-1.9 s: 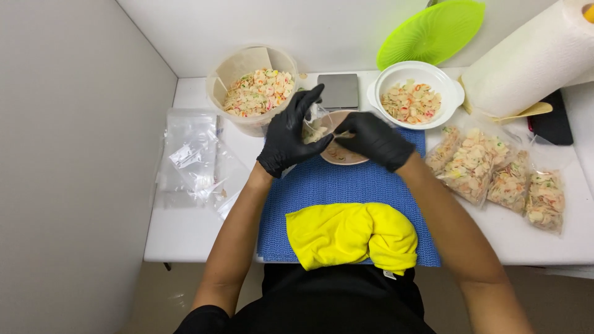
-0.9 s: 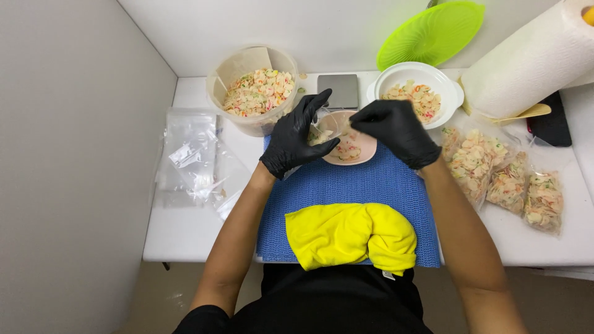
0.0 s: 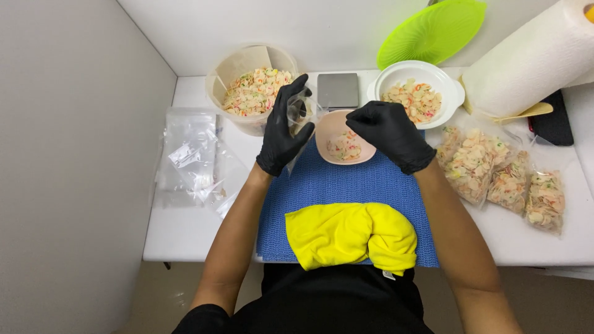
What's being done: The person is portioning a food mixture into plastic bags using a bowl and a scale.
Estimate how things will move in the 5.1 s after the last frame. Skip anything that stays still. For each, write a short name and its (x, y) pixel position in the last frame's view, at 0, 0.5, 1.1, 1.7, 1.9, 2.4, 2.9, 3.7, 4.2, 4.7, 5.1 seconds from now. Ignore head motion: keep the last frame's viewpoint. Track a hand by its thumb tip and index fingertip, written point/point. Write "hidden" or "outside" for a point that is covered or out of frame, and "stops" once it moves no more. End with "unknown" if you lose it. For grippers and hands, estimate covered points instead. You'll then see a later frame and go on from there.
pink bowl: (345, 137) (345, 137) (348, 136) (372, 108) (386, 53) (359, 21) (347, 26) (350, 51) (400, 7) (391, 64) (339, 128)
clear zip bag of food mixture: (301, 122) (298, 127) (298, 123) (303, 128) (320, 126) (335, 118) (331, 119) (334, 125) (336, 110) (298, 133) (279, 138)
left hand: (317, 120)/(305, 76) (314, 122)/(300, 73) (302, 120)/(292, 78) (316, 126)/(299, 79) (330, 120)/(324, 86) (345, 98)/(335, 70) (335, 99)/(332, 82) (336, 105)/(331, 83) (343, 104)/(333, 69) (297, 145)/(282, 96) (283, 143)/(264, 91)
right hand: (351, 124)/(349, 118) (358, 123)/(368, 113) (368, 130)/(369, 115) (401, 105)/(403, 87) (425, 48)/(424, 21) (400, 10)/outside (379, 34)/(384, 21) (374, 77)/(362, 75) (425, 23)/(433, 4) (404, 79)/(411, 72) (353, 128)/(353, 120)

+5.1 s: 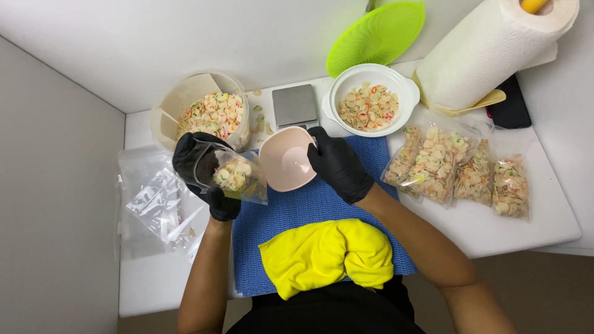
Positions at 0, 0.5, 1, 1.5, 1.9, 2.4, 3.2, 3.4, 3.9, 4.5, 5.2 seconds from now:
clear zip bag of food mixture: (233, 173) (222, 163) (226, 163) (250, 179) (280, 171) (286, 167) (285, 173) (285, 174) (290, 176) (289, 180) (325, 136)
left hand: (237, 180)/(209, 126) (207, 183)/(164, 131) (222, 170)/(181, 125) (275, 163)/(215, 141) (256, 160)/(216, 124) (261, 146)/(256, 141) (258, 147)/(255, 148) (256, 149)/(251, 150) (278, 153)/(270, 157) (279, 154)/(268, 153) (309, 168)/(300, 151)
right hand: (311, 146)/(310, 137) (312, 138)/(310, 128) (319, 132)/(326, 128) (271, 210)/(276, 160) (294, 151)/(289, 134) (309, 137)/(310, 132) (298, 142)/(306, 143) (292, 154)/(299, 142) (295, 154)/(300, 144) (289, 162)/(293, 154) (367, 92)/(344, 83)

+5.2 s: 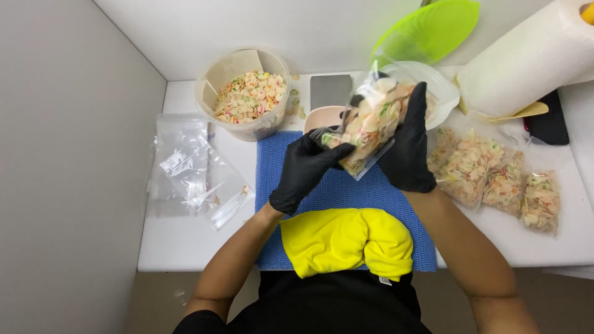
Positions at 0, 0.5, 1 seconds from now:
clear zip bag of food mixture: (371, 121) (360, 111) (322, 112)
left hand: (352, 149)/(343, 133) (321, 123)/(317, 113) (274, 101)/(279, 104)
right hand: (422, 81)/(398, 71) (402, 94)/(391, 62) (385, 97)/(370, 88)

